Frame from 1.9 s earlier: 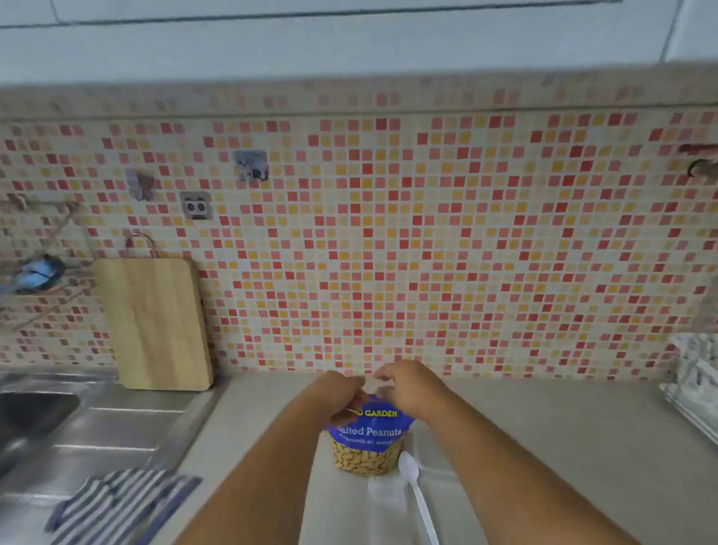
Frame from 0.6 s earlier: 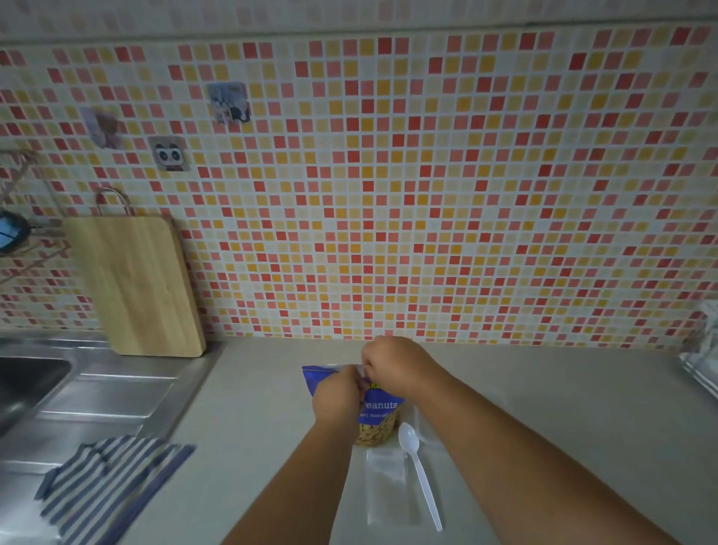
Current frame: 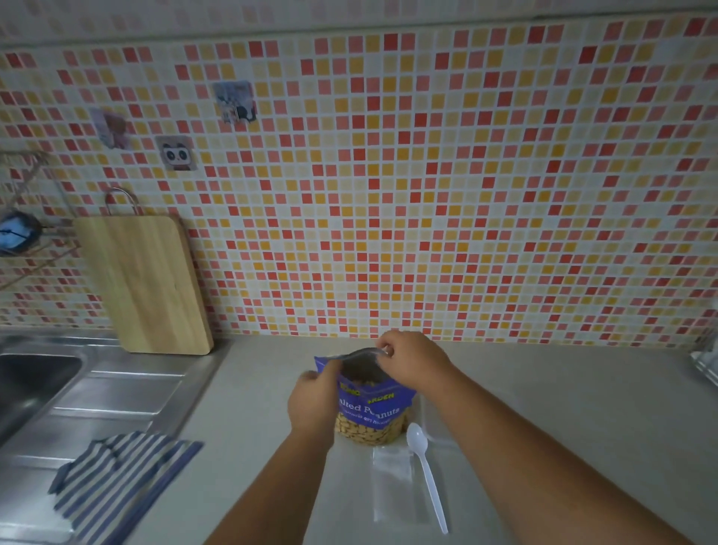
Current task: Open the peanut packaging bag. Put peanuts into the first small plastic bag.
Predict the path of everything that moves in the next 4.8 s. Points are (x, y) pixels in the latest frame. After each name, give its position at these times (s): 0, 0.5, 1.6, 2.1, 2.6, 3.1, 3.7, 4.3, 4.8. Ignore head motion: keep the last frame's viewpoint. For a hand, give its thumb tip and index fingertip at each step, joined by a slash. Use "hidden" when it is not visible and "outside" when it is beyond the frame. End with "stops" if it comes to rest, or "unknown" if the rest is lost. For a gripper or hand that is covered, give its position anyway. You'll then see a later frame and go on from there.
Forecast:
white plastic spoon: (427, 471) (427, 471) (454, 400) (413, 393) (381, 386) stops
small clear zip bag: (394, 483) (394, 483) (394, 483) (394, 483) (394, 483) (366, 484) (359, 487) (333, 444) (343, 426)
left hand: (337, 362)/(332, 376) (350, 371)/(354, 367) (345, 368)/(352, 369) (346, 368)/(354, 369) (323, 385)/(328, 386) (344, 440)/(352, 457) (341, 441)/(340, 451) (347, 442)/(326, 449) (366, 438)/(351, 381)
right hand: (377, 350)/(377, 344) (405, 334)/(398, 351) (472, 379)/(469, 385) (366, 399)/(374, 386) (424, 425)/(423, 449) (374, 475)/(394, 471) (390, 465)/(386, 468) (357, 428)/(352, 434) (360, 394)/(345, 392)

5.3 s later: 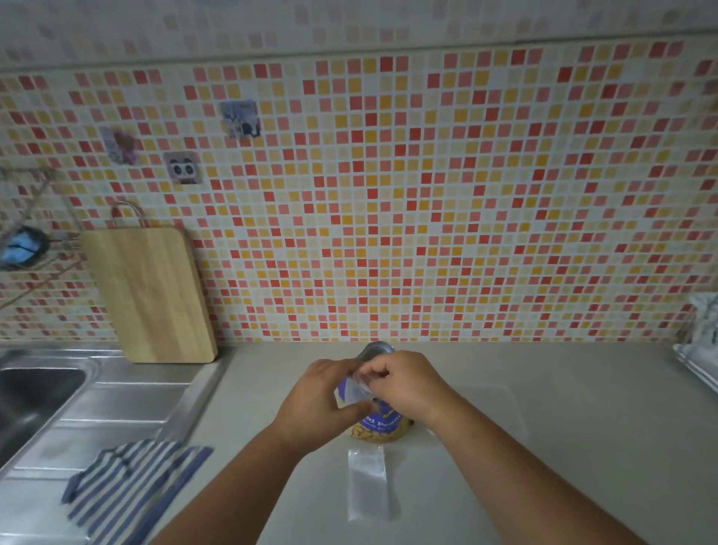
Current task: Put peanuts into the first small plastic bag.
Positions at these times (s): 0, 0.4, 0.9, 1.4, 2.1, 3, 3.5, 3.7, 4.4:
white plastic spoon: (386, 383) (386, 384) (388, 385) (406, 368) (418, 343) (386, 389) (401, 372) (408, 368) (391, 333)
small clear zip bag: (357, 391) (353, 375) (348, 373) (333, 349) (356, 358) (354, 345) (344, 339) (342, 342) (375, 347)
left hand: (376, 399)/(369, 360) (364, 386)/(362, 357) (364, 379)/(361, 361) (352, 347)/(347, 332) (370, 364)/(363, 334) (370, 346)/(362, 341) (361, 335)/(357, 334) (360, 344)/(353, 328) (388, 350)/(379, 328)
right hand: (368, 374)/(351, 368) (393, 378)/(388, 360) (402, 362)/(406, 368) (441, 359)/(435, 371) (458, 335)/(458, 336) (389, 372)/(396, 364) (430, 358)/(422, 364) (446, 359)/(438, 365) (412, 311)/(404, 321)

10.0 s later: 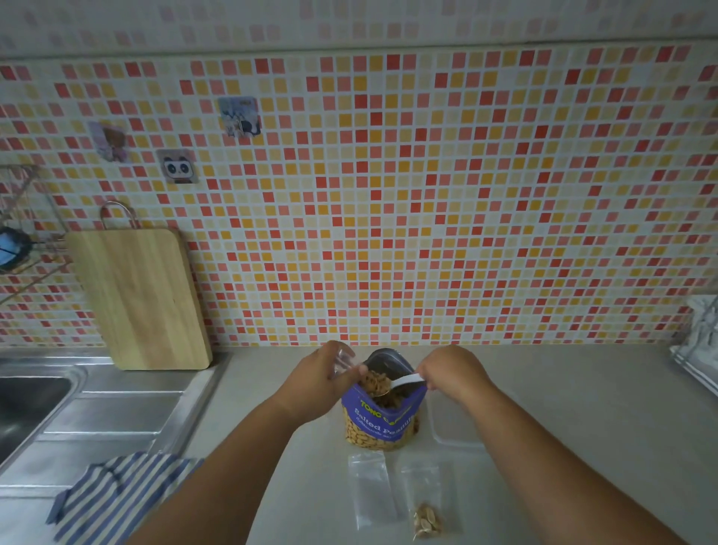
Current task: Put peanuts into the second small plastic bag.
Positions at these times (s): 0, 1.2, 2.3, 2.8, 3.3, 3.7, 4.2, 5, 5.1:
white plastic spoon: (402, 381) (392, 351) (394, 384) (421, 358) (408, 350) (396, 310) (409, 394) stops
small clear zip bag: (343, 361) (385, 362) (354, 352) (357, 360) (388, 358) (380, 339) (359, 372) (439, 505) (431, 508)
left hand: (366, 361)/(355, 350) (402, 366)/(384, 346) (369, 348)/(366, 350) (373, 367)/(363, 346) (393, 368)/(380, 344) (390, 340)/(378, 332) (354, 327)/(379, 321) (335, 415)/(327, 427) (357, 456)/(342, 463)
right hand: (427, 375)/(423, 380) (409, 335)/(404, 344) (419, 377)/(422, 385) (464, 358)/(451, 352) (439, 343)/(433, 353) (410, 283)/(408, 290) (383, 335)/(376, 339) (413, 457)/(420, 459) (419, 478)/(423, 481)

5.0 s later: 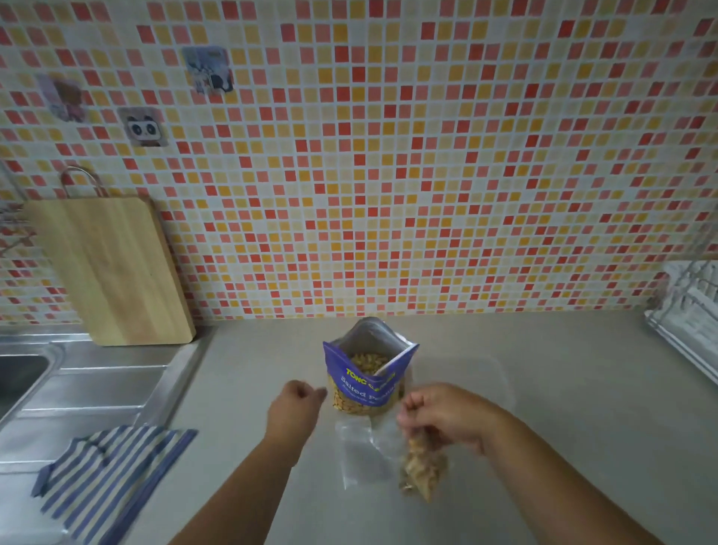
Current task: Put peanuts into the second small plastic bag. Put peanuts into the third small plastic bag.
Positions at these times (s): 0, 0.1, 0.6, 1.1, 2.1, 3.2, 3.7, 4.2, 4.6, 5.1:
white plastic spoon: (395, 360) (395, 360) (395, 360) (395, 360) hidden hidden (379, 358) (405, 335) (387, 320) (390, 333)
small clear zip bag: (421, 461) (414, 465) (403, 449) stops
small clear zip bag: (361, 452) (359, 444) (353, 454) (353, 444) (358, 359) (339, 336) (331, 332) (333, 337) (364, 331) (344, 326)
left hand: (322, 385)/(314, 396) (345, 423)/(330, 430) (324, 441)/(328, 447) (343, 436)/(348, 424) (381, 373)/(379, 343) (356, 336)/(351, 333) (352, 331)/(346, 328) (351, 345)/(343, 319) (378, 337)/(366, 311) (362, 328)/(349, 322)
right hand: (398, 421)/(405, 422) (405, 440)/(408, 443) (401, 425)/(408, 427) (361, 408)/(365, 414) (371, 349)/(348, 344) (369, 362)/(381, 336) (397, 341)/(401, 346) (439, 326)/(439, 331) (411, 296)/(410, 311) (387, 340)/(388, 330)

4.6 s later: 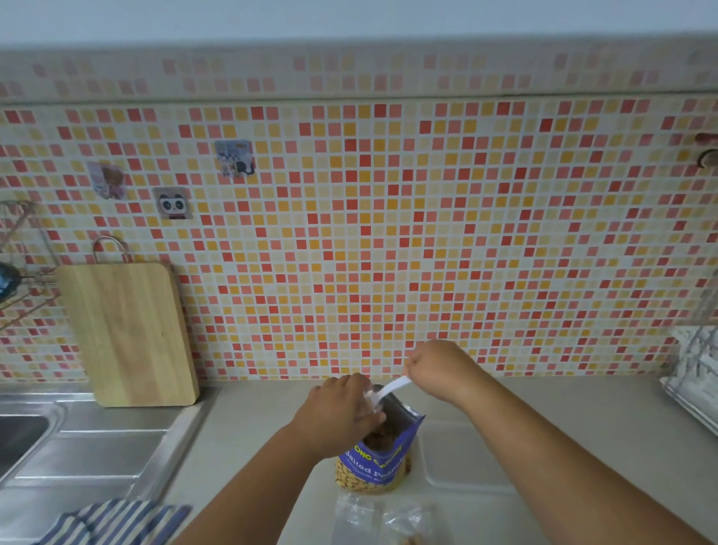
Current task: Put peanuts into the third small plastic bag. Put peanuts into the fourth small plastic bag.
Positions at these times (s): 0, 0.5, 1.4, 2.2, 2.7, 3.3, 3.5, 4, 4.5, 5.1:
white plastic spoon: (392, 387) (394, 399) (398, 420) (386, 382) (395, 390) (404, 405) (407, 410) (414, 422) stops
small clear zip bag: (368, 402) (348, 396) (329, 392) (372, 395) (335, 396) (364, 419) (374, 418) outside outside outside
small clear zip bag: (357, 520) (357, 520) (357, 520) (357, 520) (357, 520) (357, 520) (357, 520) (353, 535) outside (344, 534)
left hand: (382, 406)/(370, 377) (365, 397)/(352, 388) (350, 394)/(335, 375) (386, 399)/(368, 378) (348, 364)/(351, 367) (354, 384)/(384, 360) (341, 370)/(368, 367) (347, 524)/(332, 514) (314, 521)/(320, 530) (347, 510)/(351, 500)
right hand: (415, 363)/(414, 379) (391, 410)/(392, 399) (425, 416)/(434, 425) (406, 361)/(409, 373) (408, 363)/(411, 357) (375, 377)/(367, 392) (388, 381)/(380, 394) (411, 512)/(406, 524) (399, 510)/(402, 513) (354, 495)/(353, 503)

